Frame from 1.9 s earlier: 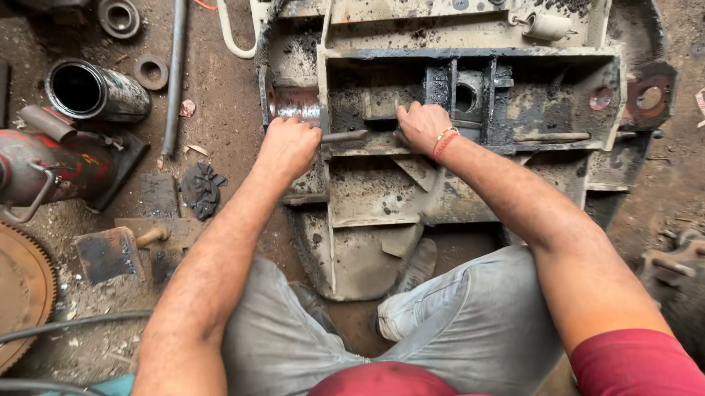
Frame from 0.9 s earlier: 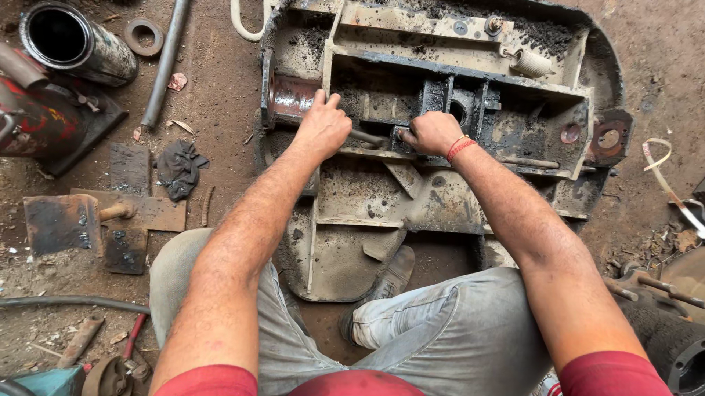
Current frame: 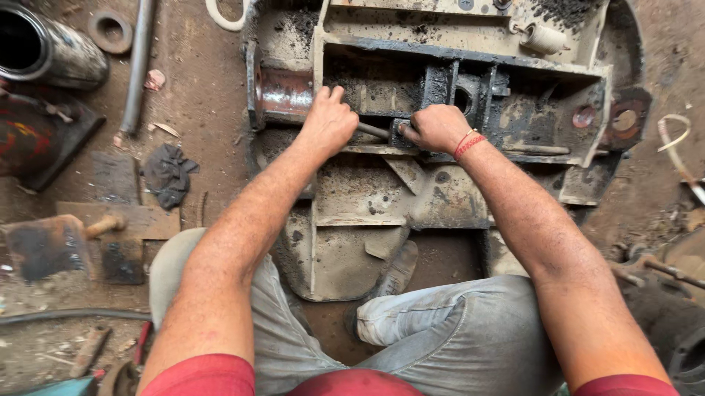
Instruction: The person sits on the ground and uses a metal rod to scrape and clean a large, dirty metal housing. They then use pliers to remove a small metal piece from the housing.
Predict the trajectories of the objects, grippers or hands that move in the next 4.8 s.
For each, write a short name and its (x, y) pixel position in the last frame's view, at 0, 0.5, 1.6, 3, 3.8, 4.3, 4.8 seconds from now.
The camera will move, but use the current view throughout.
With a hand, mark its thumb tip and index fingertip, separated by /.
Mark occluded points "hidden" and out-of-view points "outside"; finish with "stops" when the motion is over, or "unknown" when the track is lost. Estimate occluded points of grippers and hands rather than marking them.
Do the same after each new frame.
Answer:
steel chisel rod: (352, 124) (353, 122) (347, 124) (343, 122) (338, 117) stops
left hand: (347, 125)/(341, 127) (359, 126)/(357, 125) (353, 129)/(354, 127) (347, 128)/(349, 124) (331, 130)/(345, 113) (328, 126)/(337, 112) (331, 126)/(343, 111)
right hand: (398, 129)/(425, 135) (395, 124)/(423, 130) (387, 124)/(414, 133) (388, 125)/(411, 131) (386, 116)/(406, 123) stops

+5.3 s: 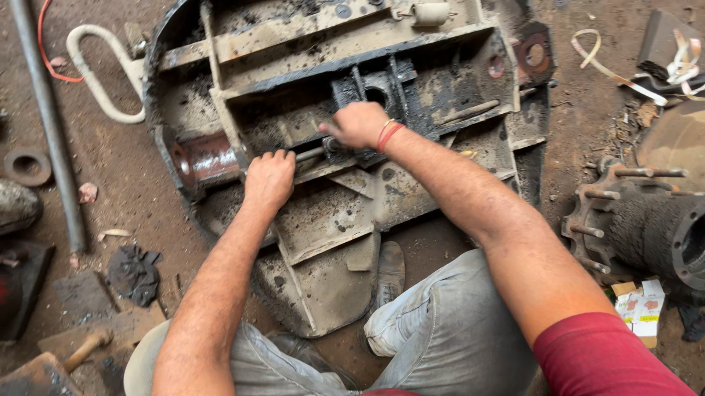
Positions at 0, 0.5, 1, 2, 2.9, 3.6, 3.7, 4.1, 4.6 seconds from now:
steel chisel rod: (283, 163) (283, 161) (279, 156) (210, 162) (220, 178) (183, 180) (184, 179) (201, 157) (407, 62)
short dark metal pin: hidden hidden hidden hidden hidden hidden hidden (293, 126) (326, 165)
greasy flat locking bar with stud: (363, 143) (370, 139) (376, 135) (377, 134) (331, 145) (326, 153) (328, 153) (314, 157) (314, 157)
left hand: (284, 172)/(287, 161) (280, 173)/(284, 161) (272, 165)/(272, 161) (216, 173)/(200, 171) (210, 185)/(212, 184) (190, 187)/(183, 181) (194, 184)/(184, 179) (198, 168)/(186, 162) (343, 171)/(343, 159)
right hand: (318, 129)/(349, 134) (321, 153)/(345, 146) (323, 145)/(343, 143) (325, 144)/(349, 140) (270, 161)/(292, 158) (254, 168)/(271, 168) (252, 168)/(267, 168) (282, 139)/(298, 141) (392, 69)/(404, 62)

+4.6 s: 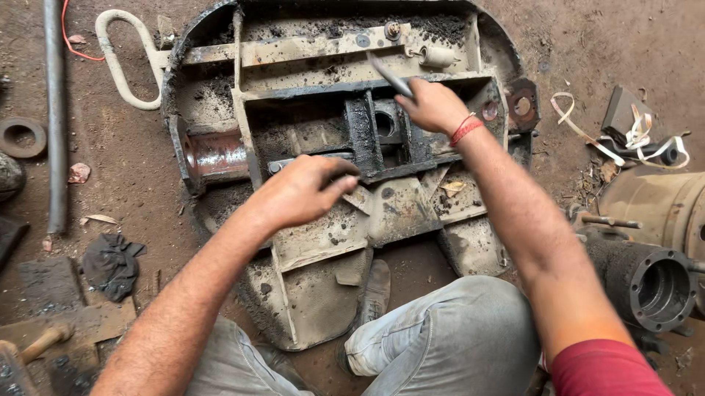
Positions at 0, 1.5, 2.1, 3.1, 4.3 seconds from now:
steel chisel rod: (412, 95) (420, 105) (411, 106) (417, 138) (419, 98)
short dark metal pin: (334, 176) (297, 186) (295, 176) (287, 182) (269, 186)
greasy curved locking jaw: (387, 109) (386, 125) stops
left hand: (350, 183)/(349, 173) (304, 192)/(301, 186) (302, 183)/(295, 180) (289, 189)/(282, 193) (272, 199)/(264, 198)
right hand: (399, 99)/(409, 94) (412, 111)/(421, 110) (395, 116)/(404, 114) (408, 147)/(414, 144) (396, 107)/(406, 108)

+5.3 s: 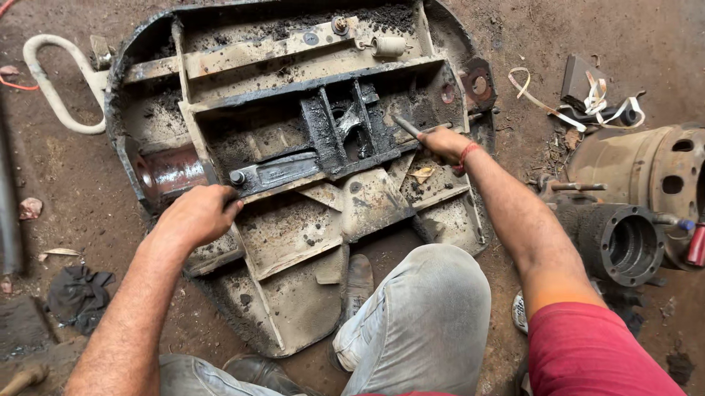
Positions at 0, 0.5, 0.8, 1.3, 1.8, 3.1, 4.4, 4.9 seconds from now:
steel chisel rod: (426, 140) (417, 136) (414, 125) (407, 128) (387, 139) (374, 105) (443, 241) (462, 237)
short dark metal pin: (231, 200) (232, 201) (235, 196) hidden hidden hidden (231, 211) (221, 213)
left hand: (241, 208)/(235, 202) (242, 209)/(235, 203) (243, 206)/(239, 202) (244, 205)/(240, 205) (242, 207)/(237, 207) (249, 211)/(239, 216) (245, 218)/(232, 205) (239, 215)/(228, 208)
right hand: (418, 136)/(419, 150) (405, 122)/(405, 144) (399, 119)/(415, 133) (403, 132)/(402, 131) (376, 152)/(388, 148) (356, 109)/(373, 112) (432, 250)/(432, 258) (452, 235)/(453, 240)

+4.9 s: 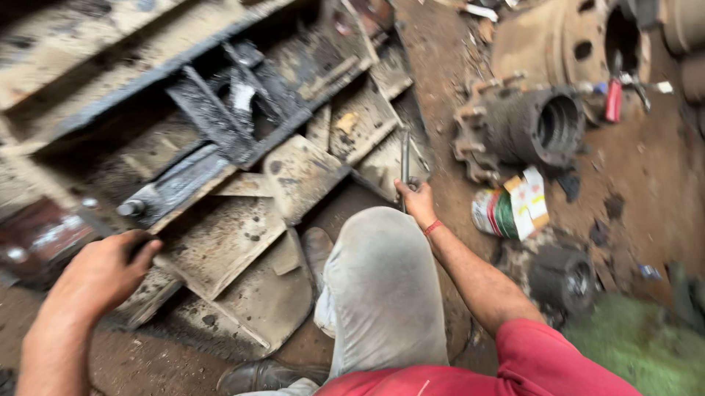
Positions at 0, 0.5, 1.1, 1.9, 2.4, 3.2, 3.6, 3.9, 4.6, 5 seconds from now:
steel chisel rod: (404, 173) (431, 234) (427, 265) (423, 261) (452, 191) (80, 205) (171, 177) (153, 237) (163, 281) (132, 302)
dark greasy rag: (17, 393) (17, 393) (17, 393) (17, 393) (17, 393) (17, 393) (17, 393) (17, 393) outside outside
short dark metal pin: (136, 247) (167, 246) (280, 254) (283, 259) hidden hidden hidden hidden hidden hidden
left hand: (157, 243)/(143, 238) (196, 247)/(189, 238) (301, 254)/(302, 252) (301, 261)/(300, 260) (324, 247)/(321, 246) (146, 212)/(117, 138) (163, 187)/(167, 136) outside outside outside
right hand: (394, 174)/(397, 178) (428, 216)/(442, 217) (424, 255)/(436, 252) (426, 253)/(421, 254) (455, 196)/(445, 195) (174, 292)/(131, 254) (191, 198)/(174, 190) (163, 246)/(172, 243) (188, 298)/(182, 281) (150, 314)/(140, 294)

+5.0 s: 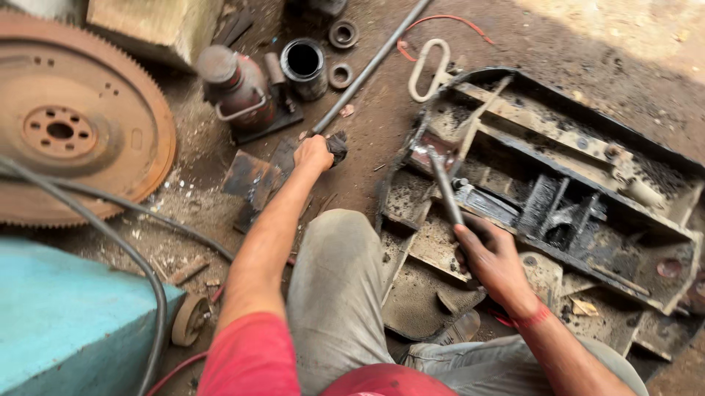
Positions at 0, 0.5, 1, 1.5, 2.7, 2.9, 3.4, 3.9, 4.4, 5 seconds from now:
steel chisel rod: (454, 215) (443, 191) (448, 183) (443, 197) (453, 191) (453, 192) (455, 198) (467, 214) (459, 206) (465, 211)
dark greasy rag: (331, 147) (412, 146) (417, 142) (417, 150) (426, 148) (422, 146) (425, 143) (418, 135) (424, 147) (426, 137)
left hand: (328, 155)/(323, 148) (411, 156)/(406, 157) (423, 147)/(420, 149) (415, 148)/(411, 148) (425, 152)/(420, 155) (421, 152)/(416, 155) (415, 139)/(408, 143) (409, 127)/(407, 131) (421, 139)/(420, 143) (421, 137)/(417, 138)
right hand: (457, 228)/(452, 216) (441, 207)/(446, 188) (448, 207)/(457, 179) (459, 228)/(456, 192) (450, 205)/(457, 193) (452, 208)/(455, 201) (455, 215)/(467, 196) (480, 212)/(460, 228) (455, 214)/(458, 211) (475, 209)/(455, 224)

